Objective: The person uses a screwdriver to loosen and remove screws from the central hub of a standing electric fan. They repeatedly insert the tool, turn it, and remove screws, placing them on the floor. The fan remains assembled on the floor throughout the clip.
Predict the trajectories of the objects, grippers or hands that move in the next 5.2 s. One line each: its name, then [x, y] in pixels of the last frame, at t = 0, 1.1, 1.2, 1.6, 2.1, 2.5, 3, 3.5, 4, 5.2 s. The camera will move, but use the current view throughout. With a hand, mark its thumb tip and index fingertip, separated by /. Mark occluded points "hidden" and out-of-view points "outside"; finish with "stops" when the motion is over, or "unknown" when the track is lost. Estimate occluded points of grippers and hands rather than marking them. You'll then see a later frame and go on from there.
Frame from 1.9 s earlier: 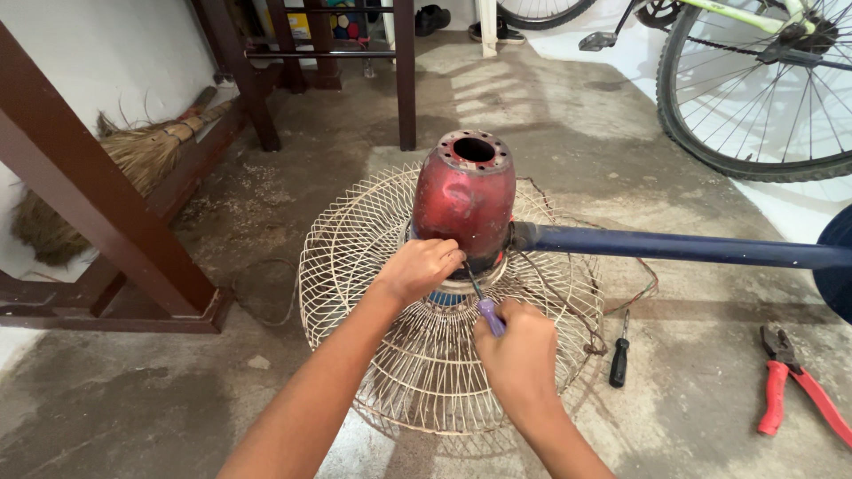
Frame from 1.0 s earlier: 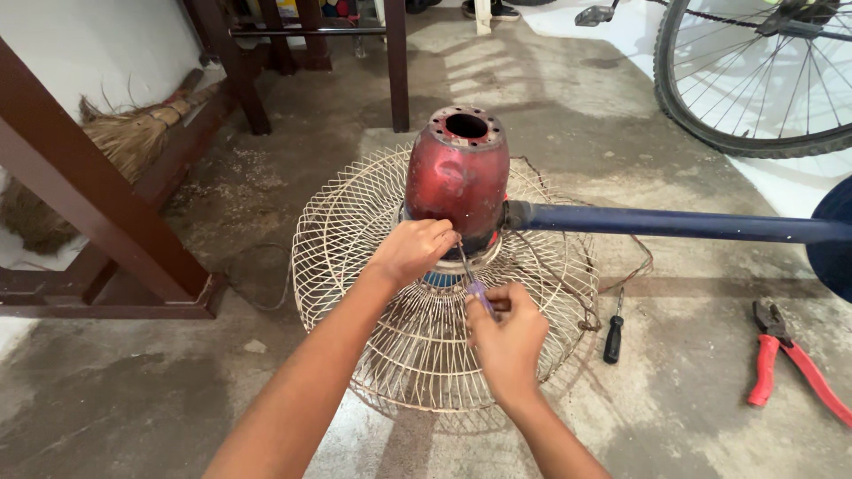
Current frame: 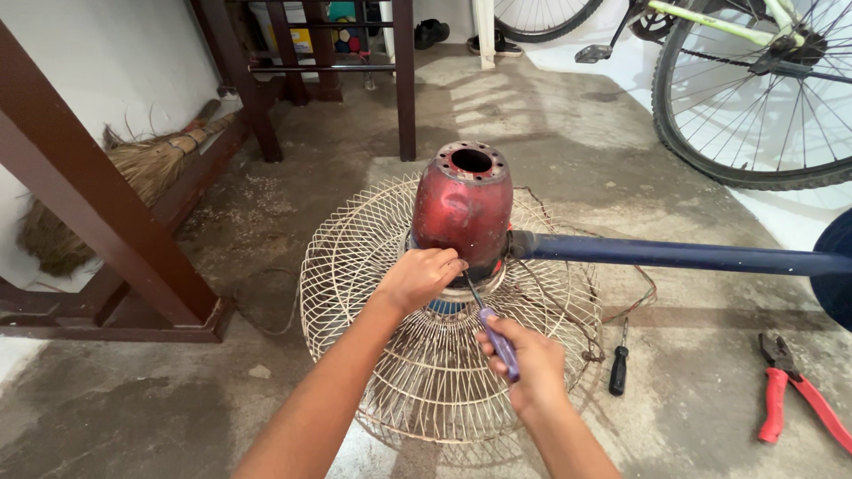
purple-handled screwdriver: [491, 325] [482, 322] [481, 321] [479, 313] [487, 323] [477, 316] [477, 315] [476, 311] [484, 322] [474, 320]
left hand: [453, 274]/[459, 266] [452, 275]/[457, 258] [453, 274]/[456, 258] [454, 277]/[448, 268] [452, 270]/[446, 265] [449, 275]/[446, 267] [450, 276]/[447, 268] [451, 276]/[447, 267] [451, 282]/[460, 266] [428, 272]/[434, 257]
right hand: [495, 322]/[490, 325] [491, 318]/[483, 320] [484, 315]/[480, 322] [478, 332]/[489, 324] [485, 315]/[485, 313] [475, 330]/[482, 302] [475, 327]/[482, 304] [475, 326]/[480, 302] [489, 309]/[481, 310] [475, 319]/[475, 320]

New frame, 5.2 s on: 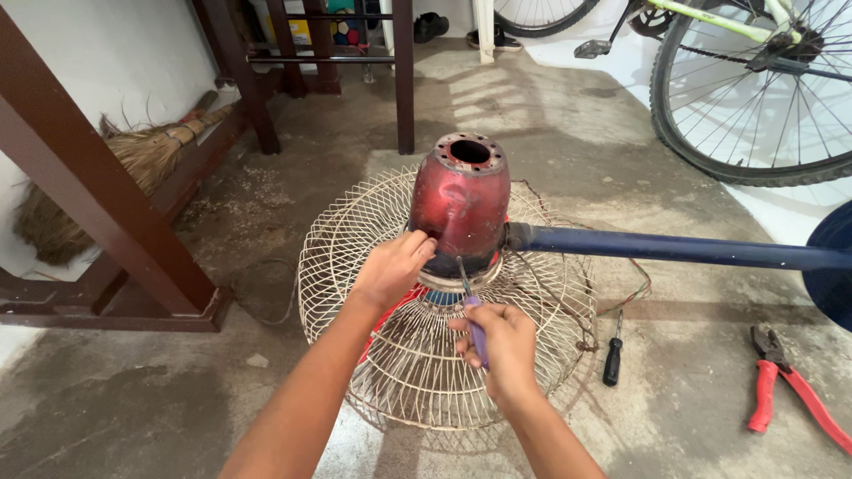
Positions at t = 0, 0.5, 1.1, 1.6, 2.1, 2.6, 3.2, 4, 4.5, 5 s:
purple-handled screwdriver: [473, 309] [477, 310] [487, 289] [475, 306] [478, 298] [468, 294] [466, 297] [464, 299] [482, 286] [469, 296]
left hand: [426, 260]/[433, 246] [466, 297]/[469, 287] [433, 292]/[449, 271] [421, 266]/[435, 247] [417, 255]/[420, 239] [455, 230]/[444, 170] [451, 240]/[466, 141] [457, 238]/[461, 151] stops
right hand: [473, 307]/[473, 309] [479, 300]/[475, 304] [493, 283]/[487, 285] [475, 319]/[482, 291] [477, 313]/[483, 285] [462, 309]/[472, 297] [462, 299]/[469, 291] [457, 291]/[463, 291] [474, 274]/[468, 277] [462, 299]/[469, 277]

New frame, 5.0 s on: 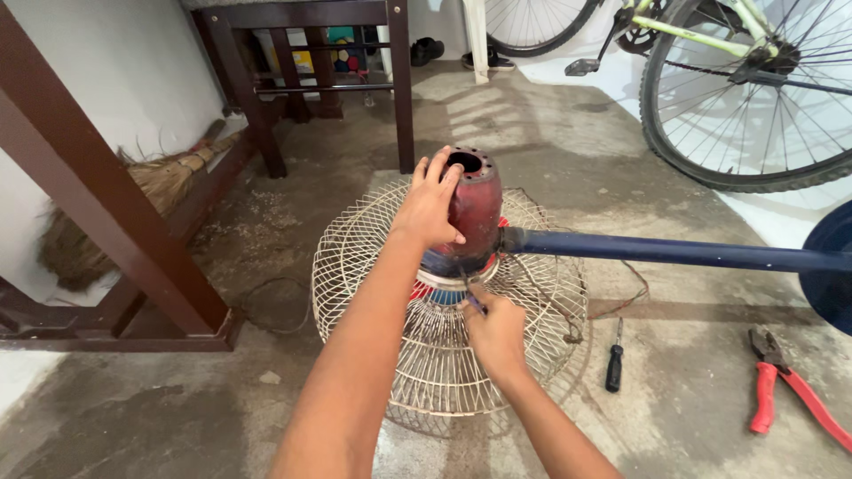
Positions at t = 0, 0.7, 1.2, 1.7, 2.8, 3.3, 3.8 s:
right hand: [465, 299]/[470, 280] [465, 295]/[466, 281] [465, 293]/[467, 279] [464, 293]/[466, 280] [463, 297]/[466, 290] [461, 295]/[466, 284] [477, 279]/[472, 291]

